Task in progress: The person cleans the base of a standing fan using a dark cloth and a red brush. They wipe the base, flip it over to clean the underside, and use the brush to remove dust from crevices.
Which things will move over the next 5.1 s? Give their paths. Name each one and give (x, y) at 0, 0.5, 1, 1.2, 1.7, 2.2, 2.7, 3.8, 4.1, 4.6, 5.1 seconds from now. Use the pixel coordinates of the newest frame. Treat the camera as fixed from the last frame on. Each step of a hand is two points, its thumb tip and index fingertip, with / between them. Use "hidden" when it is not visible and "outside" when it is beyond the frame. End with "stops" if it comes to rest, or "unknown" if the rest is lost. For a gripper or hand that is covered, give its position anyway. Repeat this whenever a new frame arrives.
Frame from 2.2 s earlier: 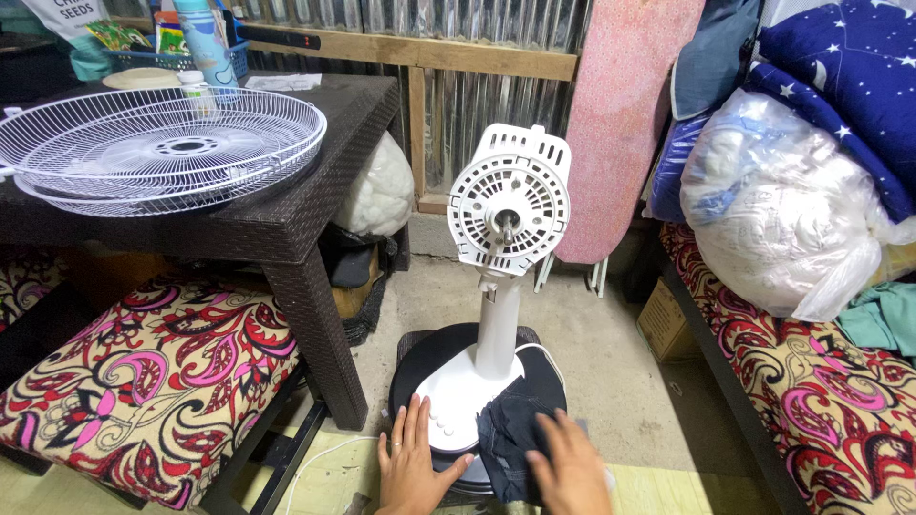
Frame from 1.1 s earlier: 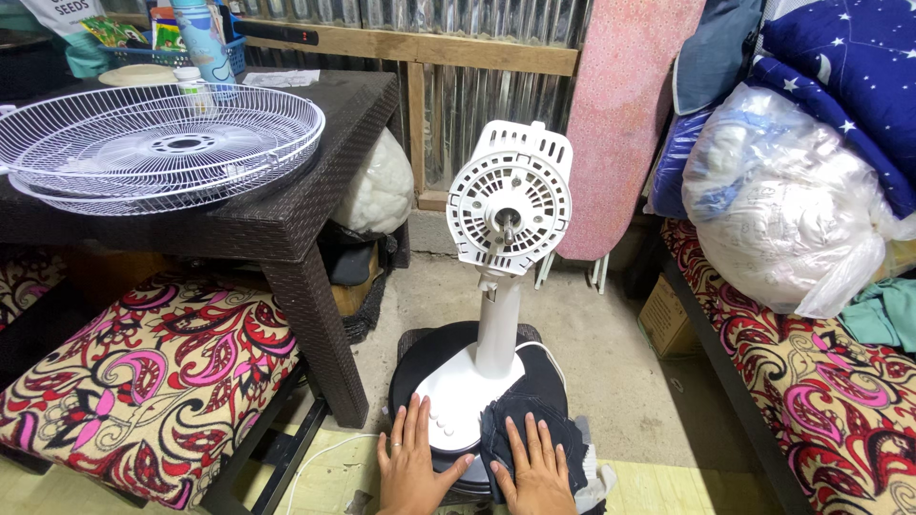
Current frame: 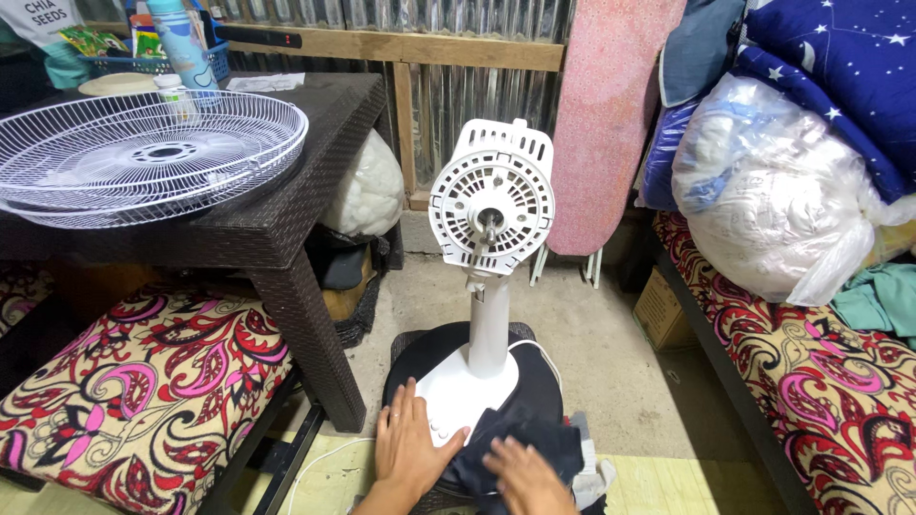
white standing fan with black base: (488, 320) (490, 313) (491, 315) (490, 315) (493, 311) (500, 307) (509, 302) stops
dark cloth: (527, 446) (537, 435) (525, 338) (524, 339) (510, 449) (537, 444) (485, 375) (456, 494) (526, 415) (509, 427) (516, 441)
left hand: (464, 432)/(417, 398) (472, 434)/(436, 385) (469, 434)/(438, 382) (468, 435)/(438, 383) (474, 434)/(439, 378) (473, 449)/(436, 386) (476, 452)/(412, 391) (419, 507)/(383, 417) (454, 468)/(409, 394) (453, 467)/(410, 393) (419, 472)/(419, 396)
right hand: (501, 485)/(487, 457) (500, 455)/(508, 417) (528, 361)/(514, 334) (532, 363)/(524, 336) (501, 453)/(509, 427) (516, 451)/(522, 429) (430, 388)/(429, 370) (478, 486)/(456, 469) (482, 424)/(477, 399) (472, 438)/(464, 411) (480, 479)/(455, 433)

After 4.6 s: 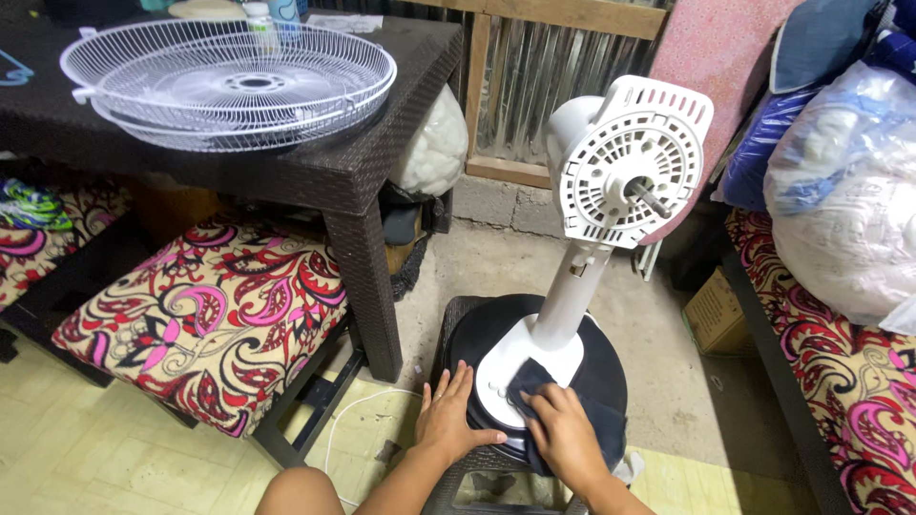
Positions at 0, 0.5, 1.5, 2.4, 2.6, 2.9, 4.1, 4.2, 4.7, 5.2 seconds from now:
white standing fan with black base: (570, 289) (575, 293) (573, 296) (565, 289) (560, 295) (560, 288) (571, 326) (569, 333) (602, 368) (613, 382)
dark cloth: (570, 416) (574, 431) (505, 463) (579, 473) (582, 466) (596, 451) (605, 470) (601, 468) (644, 476) (620, 440)
left hand: (503, 446)/(464, 366) (467, 444)/(472, 371) (443, 414)/(473, 370) (470, 392)/(472, 372) (566, 331)/(515, 273) (600, 300)/(555, 281) (538, 279)/(538, 298) (529, 291)/(530, 312) (530, 302)/(536, 314) (642, 329)/(631, 335)
right hand: (529, 420)/(523, 393) (530, 462)/(511, 413) (482, 484)/(477, 449) (598, 438)/(607, 425) (608, 422)/(617, 416) (618, 395)/(603, 400) (661, 333)/(669, 328) (636, 332)/(635, 328) (600, 342)/(641, 318) (561, 358)/(580, 336)

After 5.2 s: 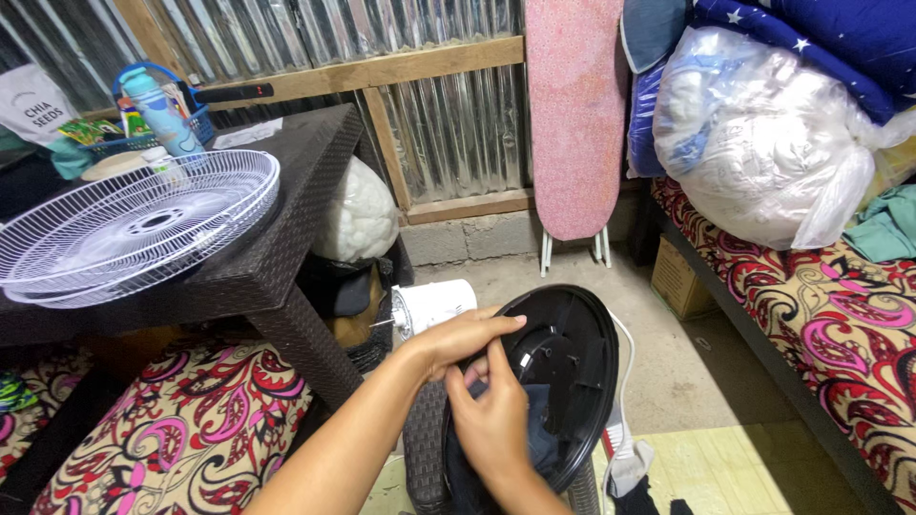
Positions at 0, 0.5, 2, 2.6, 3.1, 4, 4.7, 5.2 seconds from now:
white standing fan with black base: (518, 375) (502, 389) (488, 422) (480, 430) (475, 427) (473, 422) stops
dark cloth: (532, 426) (601, 373) (560, 415) (580, 427) (560, 424) (549, 414) (542, 423) (546, 413)
left hand: (526, 321)/(532, 328) (506, 313)/(509, 320) (497, 351)/(505, 366) (500, 361)/(501, 371) (496, 354)/(498, 364) (472, 353)/(482, 361) (465, 338)/(479, 357) (473, 342)/(481, 369)
right hand: (461, 370)/(480, 344) (591, 285)/(589, 285) (515, 415)/(520, 380) (524, 409)/(520, 394) (501, 398)/(514, 371) (494, 406)/(493, 388) (481, 399)/(475, 377) (479, 403)/(473, 383)

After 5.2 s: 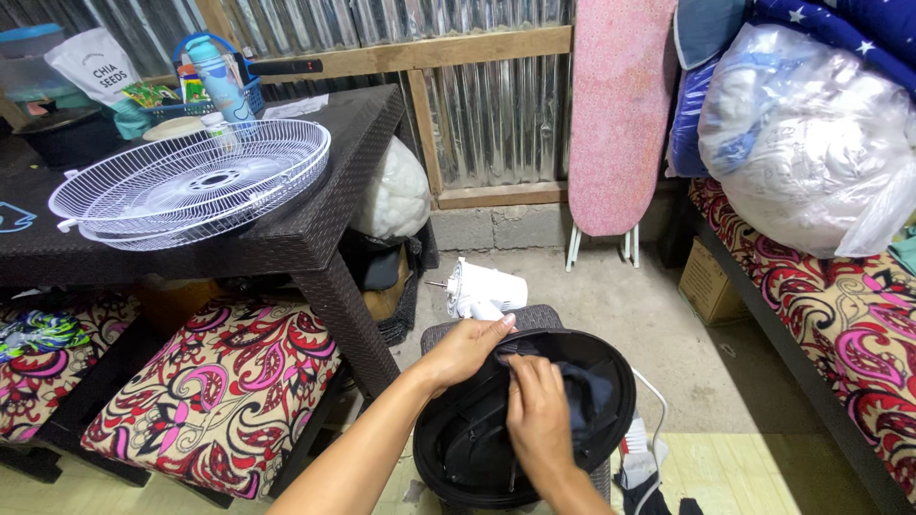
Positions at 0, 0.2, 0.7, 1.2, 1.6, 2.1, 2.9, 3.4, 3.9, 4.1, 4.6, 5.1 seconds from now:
dark cloth: (581, 395) (583, 406) (568, 396) (559, 398) (543, 399) (540, 401) (528, 418) (527, 410) (531, 414) (496, 416) (518, 441) (557, 399)
left hand: (510, 321)/(513, 349) (514, 321)/(512, 355) (503, 315)/(517, 339) (516, 339)/(517, 348) stops
right hand: (513, 380)/(508, 360) (533, 362)/(535, 352) (492, 410)/(499, 373) (481, 409)/(476, 373) (480, 404)/(492, 361) (465, 424)/(465, 376) (467, 437)/(476, 409) (462, 437)/(470, 407) (467, 435)/(478, 396) (485, 419)/(496, 383) (542, 427)/(523, 400) (565, 397)/(562, 372)

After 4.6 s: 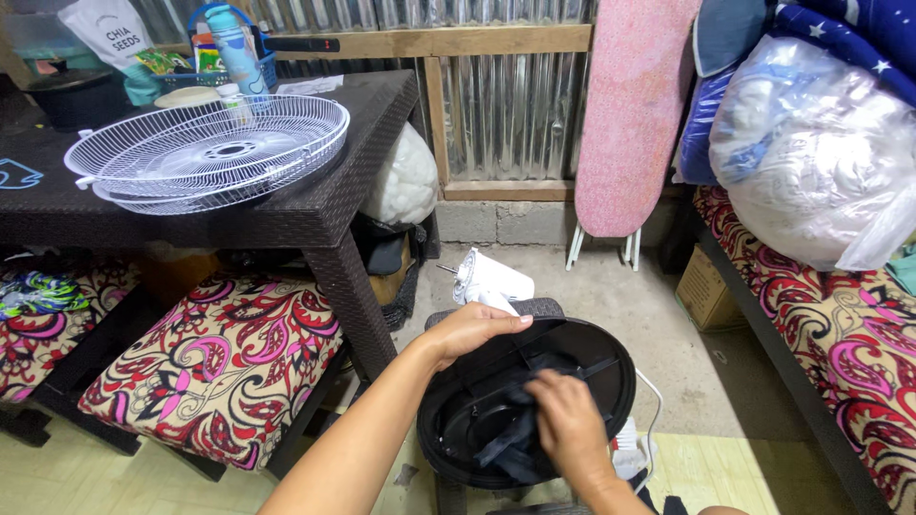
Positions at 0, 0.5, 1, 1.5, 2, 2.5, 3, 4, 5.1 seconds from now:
dark cloth: (521, 426) (562, 389) (603, 391) (598, 402) (589, 420) (584, 418) (589, 423) (575, 418) (576, 425)
left hand: (526, 323)/(525, 330) (528, 322)/(528, 334) (521, 325)/(524, 318) (526, 328)/(520, 325) (517, 325)/(516, 321) (514, 324)/(513, 322) (517, 323)/(516, 322) (509, 311)/(508, 313) (510, 311)/(507, 316)
right hand: (544, 415)/(529, 388) (569, 387)/(568, 363) (592, 400)/(599, 381) (578, 413)/(586, 394) (552, 444)/(585, 409) (553, 467)/(579, 419) (564, 457)/(572, 423) (555, 445)/(563, 419) (558, 451)/(573, 427)

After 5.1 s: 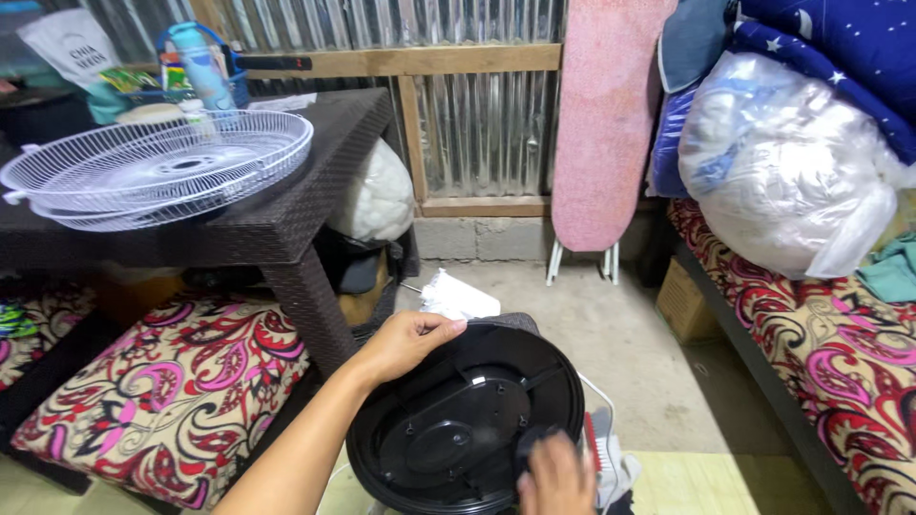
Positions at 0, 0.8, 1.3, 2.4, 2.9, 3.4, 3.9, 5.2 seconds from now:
dark cloth: (541, 448) (532, 467) (521, 469) (543, 461) (510, 493) (475, 503) (473, 514) (466, 506)
right hand: (522, 477)/(538, 450) (511, 502)/(530, 470) (493, 500)/(523, 467) (521, 479)/(547, 470) (507, 510)/(507, 484) outside/(486, 492) outside/(496, 487) (495, 463)/(509, 451)

